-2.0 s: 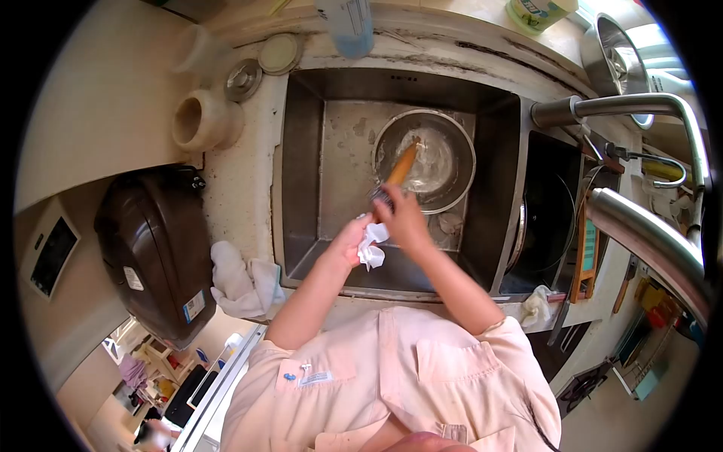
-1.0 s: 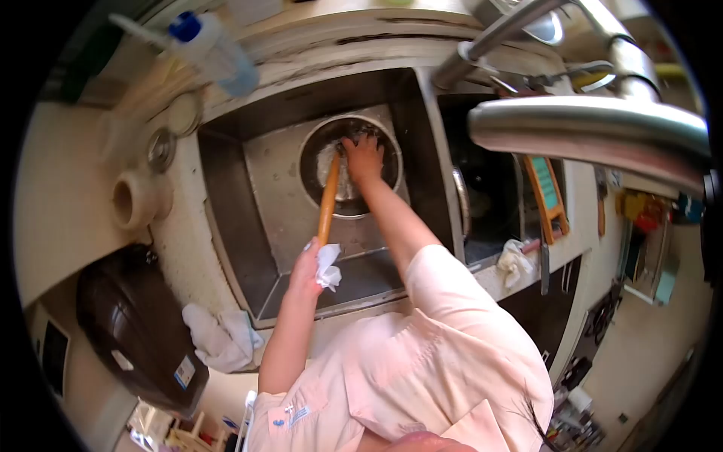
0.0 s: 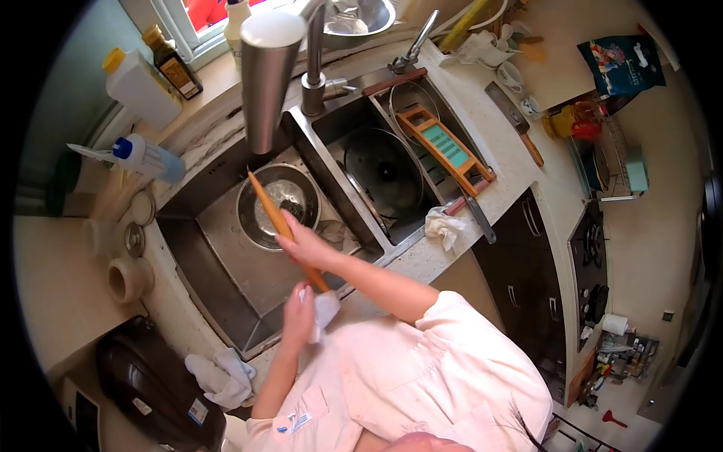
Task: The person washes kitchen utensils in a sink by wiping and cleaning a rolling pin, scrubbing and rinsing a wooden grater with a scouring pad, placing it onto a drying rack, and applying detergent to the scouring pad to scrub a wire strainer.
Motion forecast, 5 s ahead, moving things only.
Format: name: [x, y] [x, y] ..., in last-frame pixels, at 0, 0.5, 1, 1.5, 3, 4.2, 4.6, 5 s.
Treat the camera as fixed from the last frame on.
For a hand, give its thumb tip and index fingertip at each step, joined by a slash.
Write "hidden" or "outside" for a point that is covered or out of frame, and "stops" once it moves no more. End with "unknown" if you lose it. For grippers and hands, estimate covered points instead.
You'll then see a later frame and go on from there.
wooden rolling pin: [288, 236] [427, 204] [445, 193] stops
wooden grater with green plate: [445, 147] [445, 147] [445, 147] [455, 131] [259, 239] [251, 245] stops
steel wool scouring pad: [290, 210] [290, 210] [290, 210] [290, 210] [290, 210] [262, 213] [225, 255] [235, 260]
crumpled white tissue: [323, 312] [351, 267] [411, 216] [385, 243] [266, 306] [256, 300] stops
left hand: [307, 289]/[310, 282] [361, 234]/[365, 238] [428, 214]/[429, 216] [394, 216]/[395, 214] [239, 271]/[245, 270] [232, 266]/[233, 264] stops
right hand: [279, 242]/[285, 223] [426, 207]/[436, 191] [448, 201]/[455, 186] [485, 163]/[490, 160] [340, 248]/[335, 240] [265, 211]/[267, 205] [244, 254]/[234, 243] [255, 260]/[241, 251]

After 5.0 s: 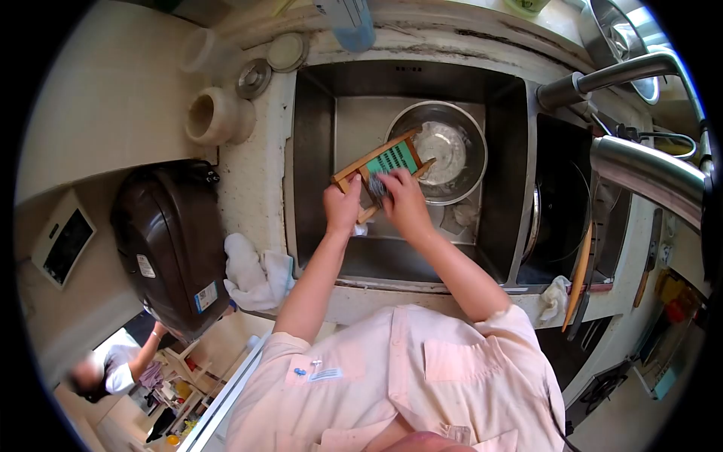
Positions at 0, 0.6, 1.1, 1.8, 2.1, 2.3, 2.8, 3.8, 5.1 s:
steel wool scouring pad: [377, 186] [383, 162] [420, 142] [434, 132] [440, 128] [444, 125] [440, 129] [408, 149] [421, 146]
left hand: [356, 176]/[359, 174] [369, 174]/[365, 163] [380, 192]/[374, 176] [373, 195]/[369, 178] [383, 203]/[383, 187] [374, 204]/[374, 185] [375, 200]/[373, 183] [347, 181]/[352, 194] [352, 169]/[356, 184]
right hand: [390, 195]/[382, 176] [397, 165]/[395, 147] [416, 148]/[417, 135] [402, 174]/[405, 158] [391, 167]/[396, 154] [434, 122]/[446, 116] [441, 135]/[444, 122] [407, 157]/[405, 142] [426, 156]/[422, 142]

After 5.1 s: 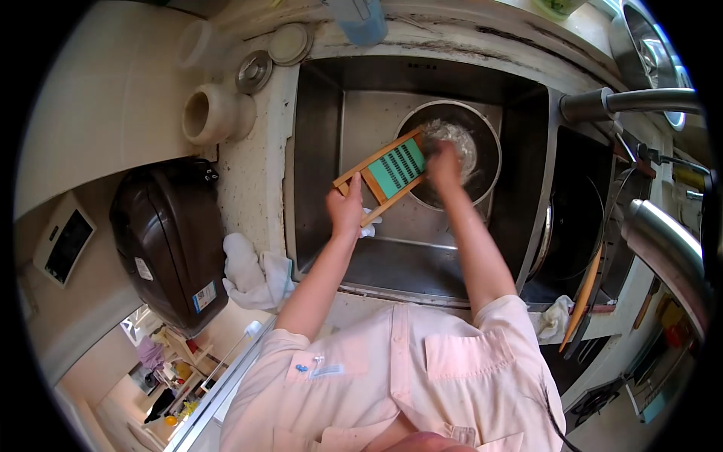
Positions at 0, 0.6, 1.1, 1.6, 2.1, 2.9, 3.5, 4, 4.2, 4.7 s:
wooden grater with green plate: [394, 169] [392, 170] [390, 170] [394, 166] [400, 167] [395, 168] [407, 191] [396, 180] stops
steel wool scouring pad: [432, 150] [441, 148] [411, 151] [397, 191] [399, 202] [465, 159] [447, 190] [432, 193] [437, 182] [423, 148]
crumpled white tissue: [368, 225] [362, 225] [367, 222] [364, 219] hidden hidden [341, 196] [344, 241] [345, 238] [367, 236]
left hand: [357, 173]/[360, 188] [356, 175]/[357, 185] [359, 171]/[362, 181] [358, 170]/[358, 178] [368, 171]/[363, 170] [364, 177]/[358, 174] [385, 217]/[398, 198] [349, 217]/[345, 195] [355, 203]/[358, 199] [367, 198]/[366, 196]
right hand: [436, 160]/[433, 144] [442, 154]/[443, 139] [416, 163]/[412, 144] [410, 202]/[405, 185] [401, 209]/[400, 192] [459, 169]/[463, 159] [452, 197]/[445, 166] [437, 197]/[429, 182] [443, 184]/[437, 167] [424, 156]/[426, 138]

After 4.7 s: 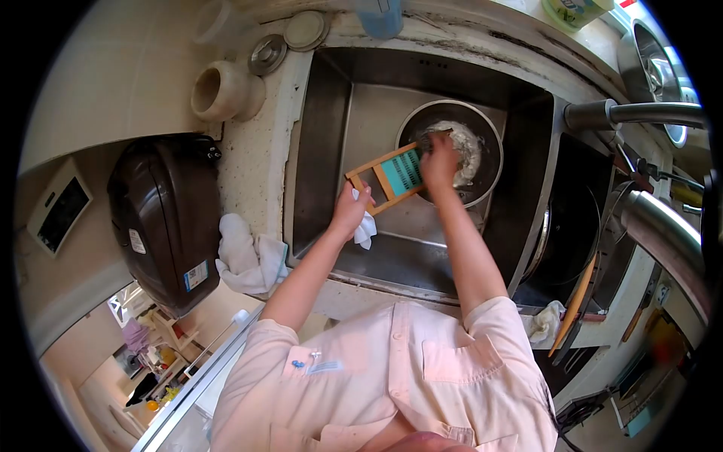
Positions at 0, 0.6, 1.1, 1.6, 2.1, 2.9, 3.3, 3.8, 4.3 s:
steel wool scouring pad: [427, 145] [412, 152] [366, 162] [469, 147] [419, 156] [419, 157] [434, 152] [432, 153] [433, 173]
crumpled white tissue: [365, 226] [362, 222] [362, 219] [356, 213] [363, 208] [365, 206] [365, 206] [365, 212] [369, 214]
left hand: [368, 188]/[367, 187] [367, 182]/[365, 178] [362, 172]/[363, 169] [357, 169]/[358, 174] [359, 158]/[358, 163] [363, 156]/[361, 162] [361, 153]/[360, 161] [364, 162]/[362, 162] [373, 161]/[367, 159]
right hand: [428, 152]/[431, 135] [420, 157]/[416, 139] [378, 167]/[371, 149] [461, 149]/[465, 137] [421, 166]/[413, 145] [426, 165]/[419, 145] [435, 156]/[437, 140] [433, 164]/[430, 148] [439, 179]/[436, 167]

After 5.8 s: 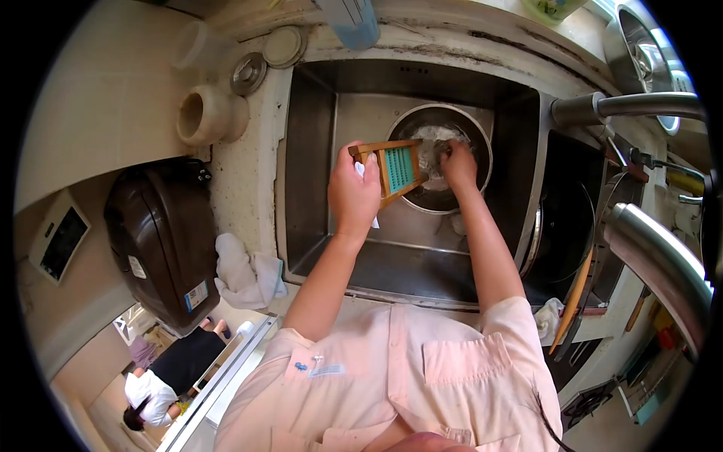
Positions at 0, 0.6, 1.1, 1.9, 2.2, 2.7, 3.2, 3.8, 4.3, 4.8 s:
wooden grater with green plate: [395, 168] [391, 164] [392, 169] [399, 168] [398, 167] [395, 166] [423, 187] [439, 231] [449, 237] [454, 204]
steel wool scouring pad: [445, 151] [381, 200] [422, 154] [428, 157] [411, 165] [413, 159] hidden hidden [423, 151] [423, 151]
crumpled white tissue: [373, 219] [365, 216] [370, 214] [374, 209] [372, 208] [377, 210] [357, 248] [376, 279] [395, 284] [419, 270]
left hand: [372, 156]/[361, 145] [360, 159]/[354, 152] [362, 151]/[353, 143] [367, 146]/[361, 143] [366, 146]/[362, 144] [374, 144]/[370, 143] [419, 273]/[444, 265] [400, 231]/[406, 228] [413, 226]/[430, 231] [414, 195]/[434, 196]
right hand: [444, 158]/[447, 145] [385, 204]/[385, 187] [415, 154]/[419, 144] [427, 165]/[423, 153] [410, 165]/[411, 153] [412, 164]/[413, 147] [464, 186]/[440, 193] [454, 227]/[435, 220] [473, 220]/[447, 225] [616, 139]/[627, 139]

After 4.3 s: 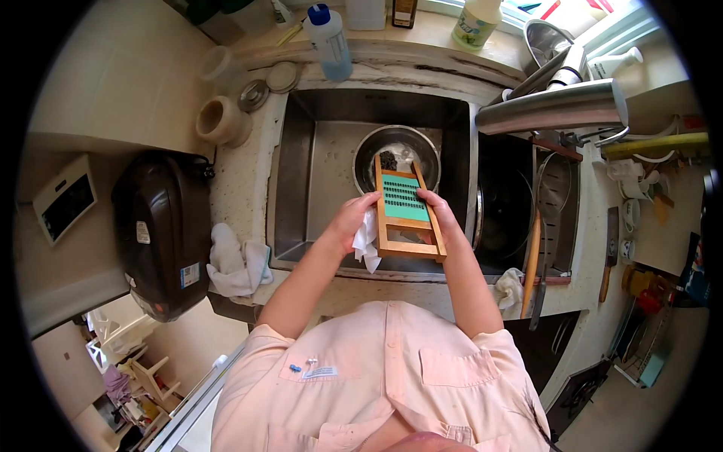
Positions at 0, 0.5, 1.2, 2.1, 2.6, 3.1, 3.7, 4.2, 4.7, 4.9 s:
wooden grater with green plate: [404, 201] [405, 179] [407, 162] [338, 169] [331, 176] [344, 164] [353, 163] [350, 168] [345, 168] [344, 167]
steel wool scouring pad: [387, 162] [387, 162] [387, 162] [387, 162] [374, 168] [366, 186] [379, 177] [371, 187] [366, 189] [356, 196]
crumpled white tissue: [366, 241] [384, 233] [385, 217] [351, 243] [342, 232] [353, 223] [361, 223] [356, 226] [354, 223] [356, 237]
left hand: [376, 191]/[390, 197] [376, 173]/[391, 176] [380, 164]/[393, 164] [344, 199]/[352, 197] [332, 201]/[338, 198] [342, 188]/[350, 190] [354, 186]/[359, 193] [338, 188]/[357, 189] stops
right hand: [420, 187]/[402, 195] [528, 119]/[541, 120] [526, 126]/[530, 125] [397, 180]/[403, 167] [378, 182]/[375, 160] [368, 198]/[371, 185] [380, 188]/[382, 171] [374, 199]/[375, 187] [368, 196]/[371, 183] [360, 206]/[361, 192]

